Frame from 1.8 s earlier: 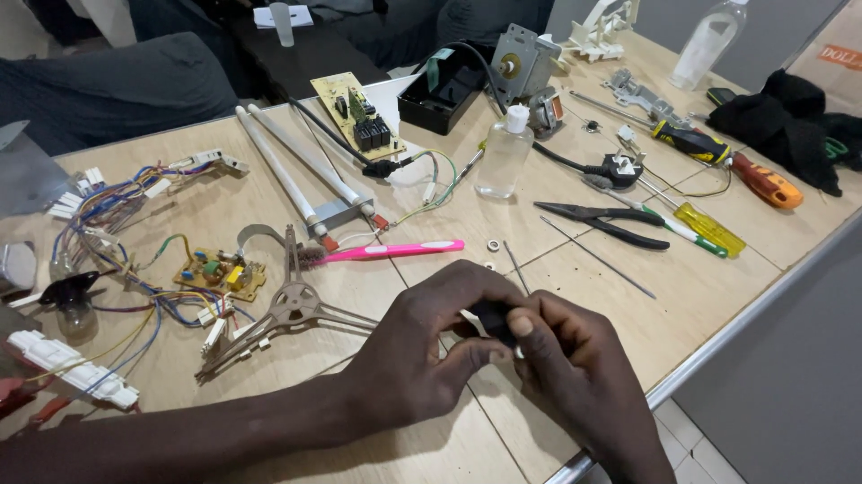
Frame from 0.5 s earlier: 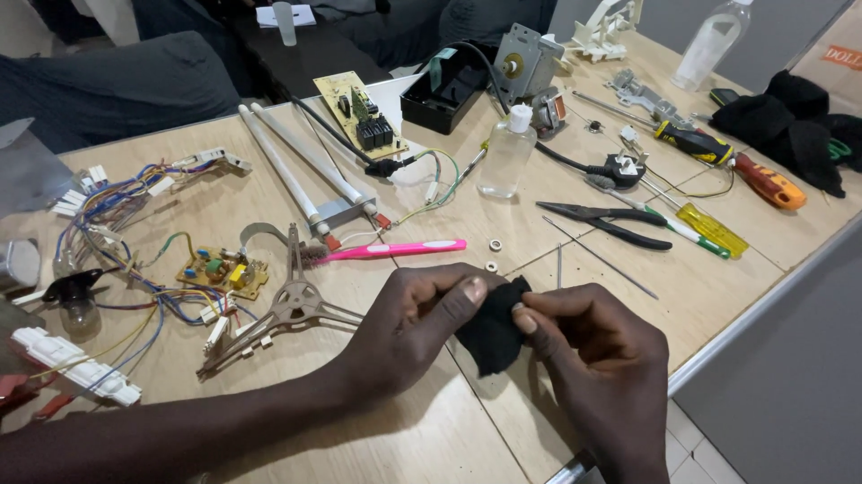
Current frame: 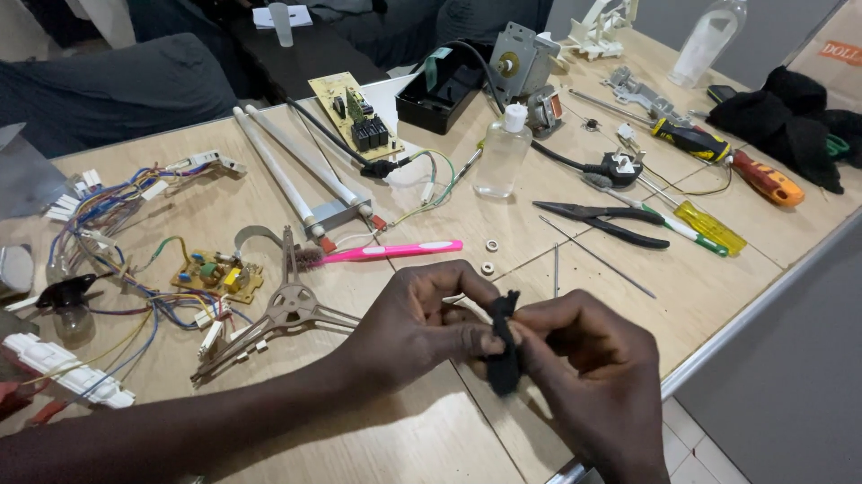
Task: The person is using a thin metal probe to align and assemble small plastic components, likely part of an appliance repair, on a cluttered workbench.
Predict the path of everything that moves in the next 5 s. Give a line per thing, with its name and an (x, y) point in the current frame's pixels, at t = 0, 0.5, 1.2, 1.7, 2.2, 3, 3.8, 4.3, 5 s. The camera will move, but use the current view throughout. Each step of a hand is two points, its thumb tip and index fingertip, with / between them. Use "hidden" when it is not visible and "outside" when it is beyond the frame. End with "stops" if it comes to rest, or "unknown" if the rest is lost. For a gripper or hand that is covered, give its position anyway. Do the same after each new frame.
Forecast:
small black cloth: (502, 344) (491, 326) (510, 338) (498, 317) (496, 318) (493, 315) (502, 342) (493, 353) (479, 370)
left hand: (502, 345)/(500, 313) (480, 292)/(471, 338) (510, 326)/(500, 347) (498, 318)/(520, 315) (496, 308)/(512, 331) (500, 324)/(466, 367) (495, 335)/(457, 373) (512, 345)/(501, 384) (504, 324)/(502, 394)
right hand: (509, 329)/(519, 328) (516, 327)/(503, 304) (526, 312)/(510, 301) (530, 310)/(511, 304) (531, 307)/(516, 295) (510, 340)/(506, 321) (512, 349)/(501, 324) (503, 348)/(492, 340) (526, 308)/(516, 345)

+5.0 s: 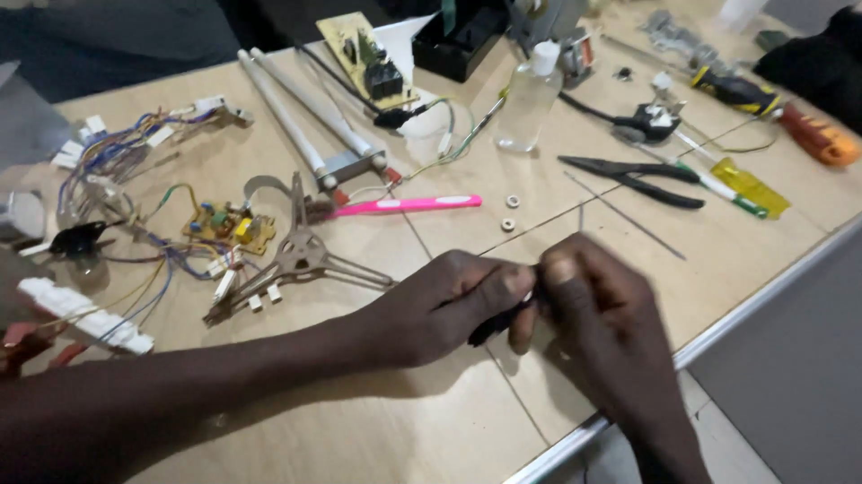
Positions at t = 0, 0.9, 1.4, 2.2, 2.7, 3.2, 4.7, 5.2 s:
small black cloth: (498, 323) (492, 272) (504, 256) (530, 285) (530, 270) (506, 277) (509, 284) (505, 296)
thin metal probe: (582, 219) (582, 219) (582, 219) (582, 219) (582, 219) (595, 299) (689, 297) (660, 346)
left hand: (527, 274)/(521, 348) (506, 236)/(526, 286) (514, 257)/(523, 256) (524, 283)/(525, 263) (515, 261)/(504, 256) (502, 247)/(520, 241) (512, 285)/(527, 259) (512, 274)/(531, 263)
right hand: (551, 259)/(537, 300) (572, 252)/(559, 251) (579, 252)/(570, 279) (535, 278)/(534, 300) (603, 242)/(606, 255) (626, 357)/(594, 341) (585, 292)/(596, 287) (548, 299)/(574, 307)

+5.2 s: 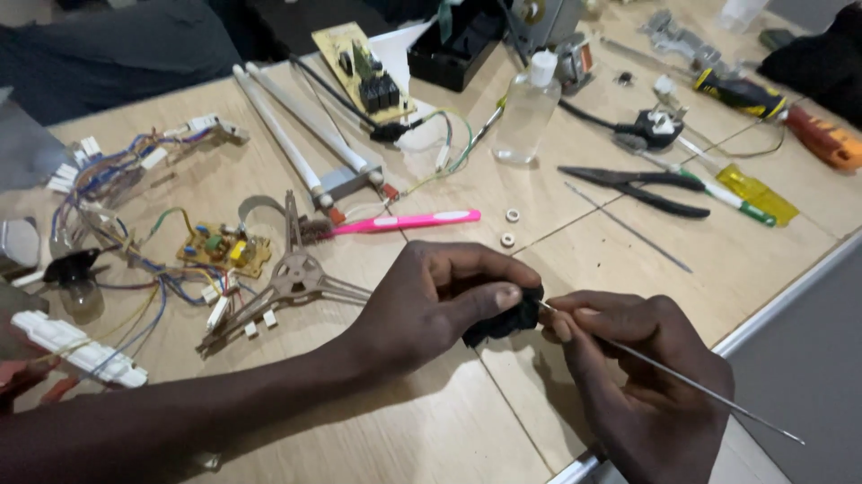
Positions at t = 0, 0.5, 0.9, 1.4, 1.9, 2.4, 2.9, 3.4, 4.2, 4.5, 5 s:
small black cloth: (509, 317) (506, 311) (500, 326) (501, 335) (501, 340) (501, 344) (498, 342) (495, 328) stops
thin metal probe: (672, 374) (656, 365) (657, 377) (668, 374) (671, 379) (675, 388) (667, 372) (661, 344) (662, 354) stops
left hand: (515, 295)/(535, 282) (515, 289)/(528, 283) (518, 307)/(526, 294) (517, 319)/(527, 305) (517, 323)/(529, 309) (518, 327)/(530, 313) (517, 326)/(528, 314) (516, 307)/(523, 293) stops
right hand: (553, 322)/(580, 330) (560, 322)/(587, 339) (556, 332)/(588, 352) (555, 334)/(585, 349) (555, 345)/(593, 365) (558, 347)/(589, 376) (553, 340)/(583, 364) (558, 319)/(596, 338) (566, 324)/(602, 341) (566, 327)/(594, 342) (567, 327)/(602, 344)

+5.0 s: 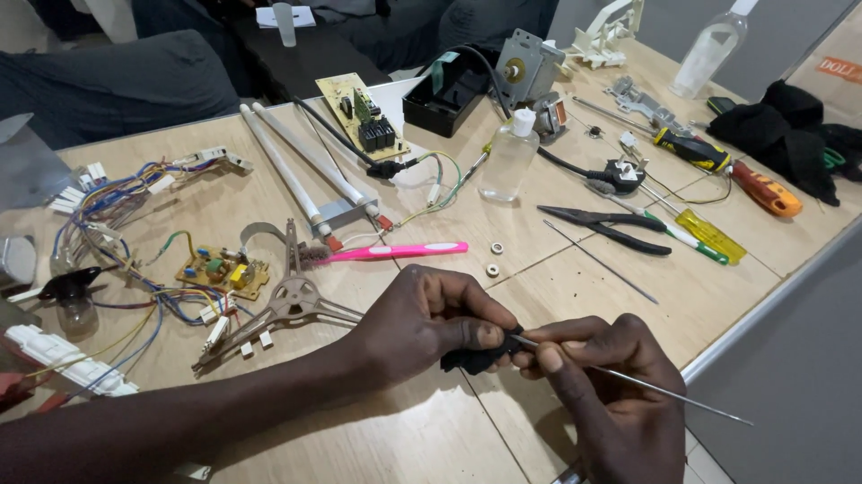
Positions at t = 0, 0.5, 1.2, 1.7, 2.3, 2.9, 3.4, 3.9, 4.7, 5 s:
small black cloth: (481, 356) (479, 356) (480, 358) (480, 358) (484, 363) stops
thin metal probe: (633, 380) (633, 380) (635, 382) (635, 385) (636, 400) (637, 401) (637, 395) (646, 398) (640, 403) (639, 400)
left hand: (501, 337)/(508, 327) (501, 335)/(507, 324) (500, 339)/(509, 329) (500, 339)/(507, 329) (503, 350)/(511, 334) (501, 350)/(510, 342) (500, 352)/(509, 344) (500, 353)/(508, 347) (502, 350)/(504, 351) (503, 350)/(507, 343)
right hand: (549, 352)/(581, 367) (547, 357)/(576, 366) (549, 354)/(578, 368) (549, 355)/(578, 370) (530, 360)/(559, 380) (536, 364)/(565, 389) (536, 367)/(570, 394) (542, 367)/(577, 391) (534, 363)/(564, 387) (534, 365)/(557, 384)

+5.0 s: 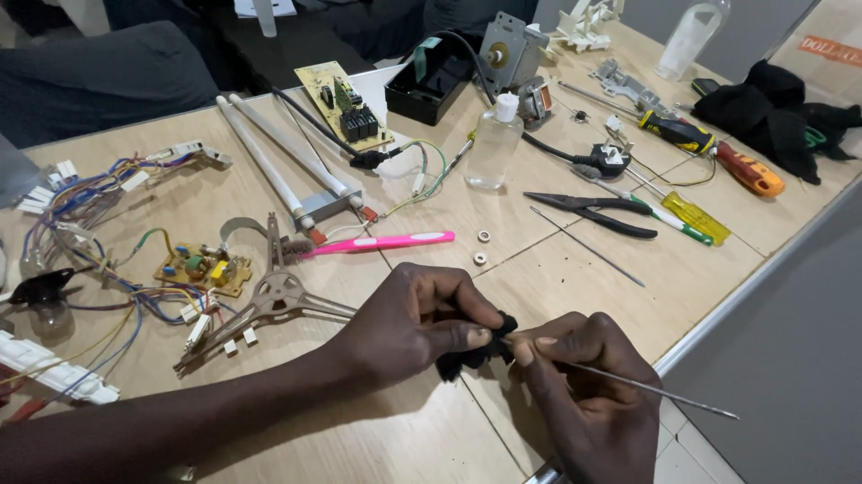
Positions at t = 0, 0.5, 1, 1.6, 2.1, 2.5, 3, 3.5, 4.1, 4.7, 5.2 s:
small black cloth: (475, 354) (468, 360) (471, 359) (472, 360) (475, 362) (474, 361) (483, 339) (482, 340) (481, 339) (483, 319) (485, 321)
thin metal probe: (622, 379) (624, 385) (629, 385) (624, 393) (634, 396) (634, 403) (630, 378) (563, 352) (562, 370) (608, 386) (614, 386)
small white plastic ring: hidden hidden hidden hidden hidden hidden hidden (501, 334) (495, 318) (535, 325) (524, 329)
left hand: (489, 336)/(493, 329) (491, 343)/(494, 329) (492, 340)/(493, 328) (485, 341)/(491, 333) (491, 345)/(492, 333) (498, 344)/(491, 336) (487, 314)/(499, 308) (494, 341)/(505, 322) (496, 317)/(506, 326) (489, 295)/(463, 338) (507, 337)/(512, 322)
right hand: (519, 349)/(542, 367) (520, 355)/(548, 370) (528, 350)/(557, 370) (515, 355)/(548, 384) (524, 357)/(549, 374) (528, 354)/(550, 378) (598, 328)/(567, 331) (510, 294)/(504, 303) (507, 327)/(506, 316) (544, 325)/(527, 325) (537, 317)/(538, 358)

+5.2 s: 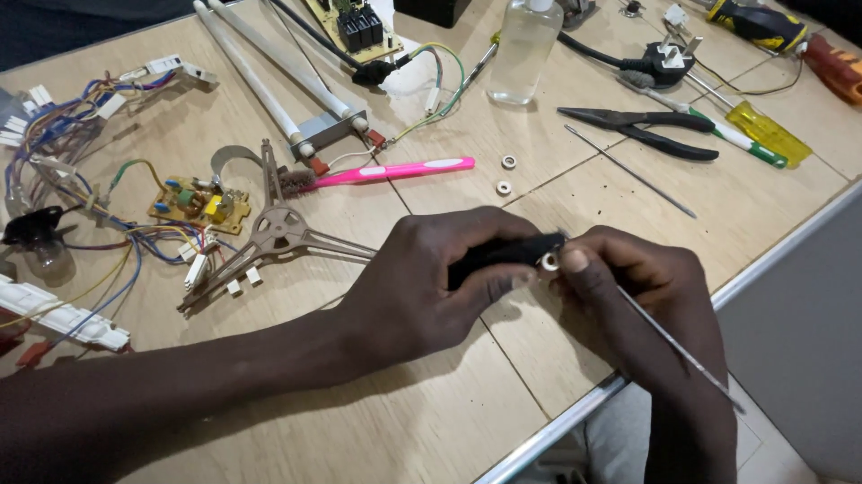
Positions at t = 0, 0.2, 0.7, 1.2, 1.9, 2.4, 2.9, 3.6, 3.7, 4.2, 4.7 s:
small black cloth: (505, 253) (498, 257) (504, 258) (521, 269) (521, 262) (478, 282) (484, 274) (485, 275) (482, 283) (494, 297) (527, 302)
thin metal probe: (653, 324) (635, 327) (639, 325) (625, 330) (652, 339) (621, 341) (628, 343) (641, 330) (639, 336) (642, 314) (647, 305)
small white plastic ring: (550, 261) (534, 267) (532, 264) hidden hidden hidden hidden hidden hidden hidden (525, 257)
left hand: (531, 271)/(537, 253) (524, 271)/(531, 259) (530, 273)/(533, 254) (526, 275)/(523, 258) (517, 275)/(504, 265) (514, 264)/(516, 246) (518, 259)/(513, 240) (508, 252)/(513, 231) (509, 265)/(514, 228) (512, 280)/(511, 254) (527, 287)/(538, 252)
right hand: (566, 248)/(564, 293) (546, 253)/(542, 298) (546, 263)/(542, 298) (542, 268)/(539, 286) (544, 290)/(542, 284) (535, 296)/(544, 284) (530, 292)/(534, 284) (539, 290)/(549, 278) (543, 291)/(547, 281) (545, 284)/(597, 298) (558, 297)/(606, 288)

